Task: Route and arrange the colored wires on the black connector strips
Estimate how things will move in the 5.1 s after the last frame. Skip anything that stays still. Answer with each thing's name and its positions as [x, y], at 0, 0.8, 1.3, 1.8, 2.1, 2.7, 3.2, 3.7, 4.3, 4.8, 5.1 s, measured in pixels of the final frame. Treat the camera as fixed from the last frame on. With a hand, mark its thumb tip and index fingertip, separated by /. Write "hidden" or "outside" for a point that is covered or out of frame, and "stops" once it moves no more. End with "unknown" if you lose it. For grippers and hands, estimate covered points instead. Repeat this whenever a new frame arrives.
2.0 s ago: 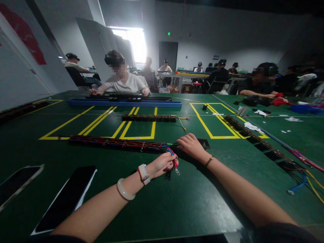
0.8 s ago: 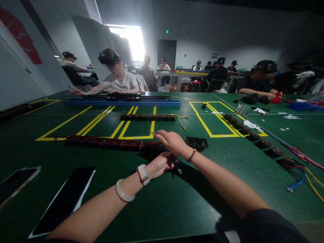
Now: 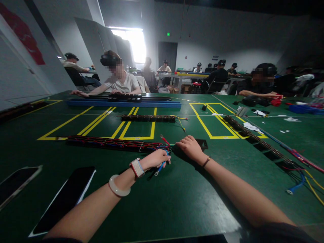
black plastic end housing: [202, 144] [202, 144] [193, 148] [194, 169] [197, 167] [201, 147] stops
left hand: [173, 158]/[170, 164] [176, 158]/[173, 162] [176, 157]/[179, 159] [177, 159]/[176, 164] [178, 156]/[178, 162] [177, 159]/[176, 164] [175, 158]/[175, 163] [175, 157]/[177, 160] [173, 161]/[176, 160] [176, 156]/[175, 160] [176, 156]/[174, 164]
right hand: [180, 147]/[177, 145] [177, 139]/[177, 133] [182, 151]/[180, 147] [180, 165]/[179, 159] [177, 162]/[180, 156] [181, 141]/[184, 142] [180, 160]/[175, 154] [177, 148]/[176, 150] [151, 143]/[155, 144] [179, 148]/[178, 147] [181, 148]/[177, 147]

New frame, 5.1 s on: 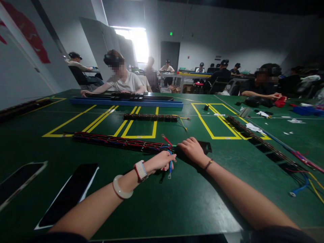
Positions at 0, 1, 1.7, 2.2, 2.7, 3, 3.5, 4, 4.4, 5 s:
black plastic end housing: [205, 147] [205, 147] [197, 155] [199, 173] [199, 149] [205, 146] stops
left hand: [177, 155]/[176, 163] [176, 161]/[172, 165] [178, 157]/[181, 160] [180, 158]/[179, 164] [179, 160]/[181, 161] [181, 161]/[181, 165] [179, 160]/[176, 162] [178, 155]/[178, 160] [177, 160]/[179, 160] [178, 157]/[179, 161]
right hand: [182, 148]/[179, 146] [174, 143]/[173, 137] [184, 156]/[182, 151] [180, 168]/[181, 159] [184, 144]/[185, 145] [183, 142]/[186, 144] [182, 166]/[176, 160] [177, 135]/[177, 142] [156, 142]/[159, 144] [180, 147]/[180, 146]

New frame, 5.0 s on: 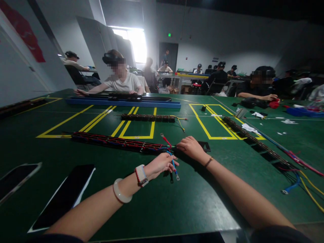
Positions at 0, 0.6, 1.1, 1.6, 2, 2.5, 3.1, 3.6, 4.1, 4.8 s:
black plastic end housing: [204, 146] [204, 146] [204, 146] [197, 149] [194, 153] [197, 173] [196, 148] [198, 143] stops
left hand: [175, 157]/[176, 161] [172, 162]/[166, 167] [175, 163]/[173, 165] [175, 157]/[179, 161] [177, 158]/[179, 160] [179, 160]/[177, 165] [173, 154]/[175, 156] [174, 154]/[172, 157] stops
right hand: [178, 148]/[177, 146] [179, 147]/[178, 148] [164, 155]/[160, 139] [185, 149]/[180, 140] [183, 155]/[182, 151] [181, 167]/[180, 160] [180, 142]/[183, 144] [179, 146]/[177, 144] [175, 160]/[170, 157] [148, 143]/[152, 144]

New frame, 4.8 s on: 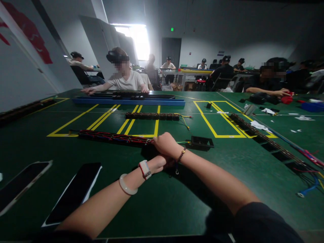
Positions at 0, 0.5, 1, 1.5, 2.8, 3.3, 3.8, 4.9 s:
black plastic end housing: [201, 143] [201, 143] [201, 143] [201, 143] [200, 157] [205, 172] [200, 159] [208, 150]
left hand: [174, 157]/[177, 155] [178, 152]/[179, 155] [176, 155]/[172, 159] [176, 151]/[172, 158] [179, 153]/[179, 158] [183, 154]/[180, 161] [182, 155]/[182, 160] [178, 153]/[179, 156]
right hand: [152, 142]/[157, 143] [182, 142]/[181, 140] [185, 144]/[182, 143] [179, 141]/[176, 134] [187, 154]/[185, 149] [180, 167]/[182, 155] [182, 147]/[185, 148] [183, 158]/[178, 153]

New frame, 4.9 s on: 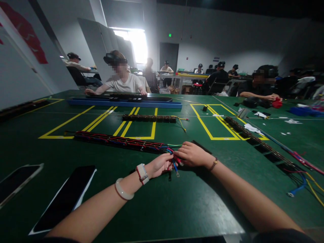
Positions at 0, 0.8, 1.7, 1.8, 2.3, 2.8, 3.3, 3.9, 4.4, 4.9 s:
black connector strip with red and blue wires: [122, 142] [121, 142] [122, 142] [122, 142] [123, 142] [123, 142] [123, 143] [122, 144] [133, 136] [146, 123]
black plastic end housing: [202, 148] [202, 148] [202, 148] [202, 148] [202, 148] [202, 148] [202, 148] [202, 148] [206, 136] [207, 126]
left hand: [175, 155]/[175, 158] [176, 158]/[175, 160] [175, 158]/[171, 162] [174, 160]/[168, 164] [175, 158]/[172, 163] [177, 157]/[179, 158] [156, 147]/[155, 150] [125, 148]/[129, 135] [137, 139]/[138, 128] [151, 128]/[154, 122]
right hand: [179, 160]/[174, 155] [160, 137]/[161, 138] [180, 146]/[180, 145] [180, 146]/[180, 145] [181, 145]/[179, 144] [177, 144]/[174, 134] [167, 157]/[168, 142] [178, 154]/[177, 153] [191, 136]/[189, 137] [193, 127]/[190, 125]

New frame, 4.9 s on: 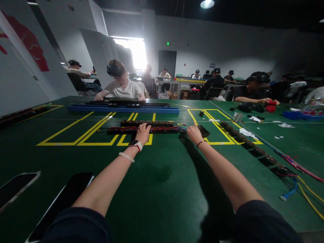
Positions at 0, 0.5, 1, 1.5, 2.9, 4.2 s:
black connector strip with yellow and blue wires: [252, 146] [252, 146] [248, 142] [250, 136] [125, 149] [131, 149]
left hand: [149, 134]/[152, 128] [161, 164]/[159, 167] [150, 159]/[151, 163] [151, 161]/[152, 165] [149, 160]/[149, 168] [174, 159]/[174, 162]
right hand: [189, 132]/[187, 131] [228, 149]/[229, 144] [256, 153]/[267, 157] [265, 149]/[276, 148] [159, 148]/[159, 141] [174, 158]/[172, 158]

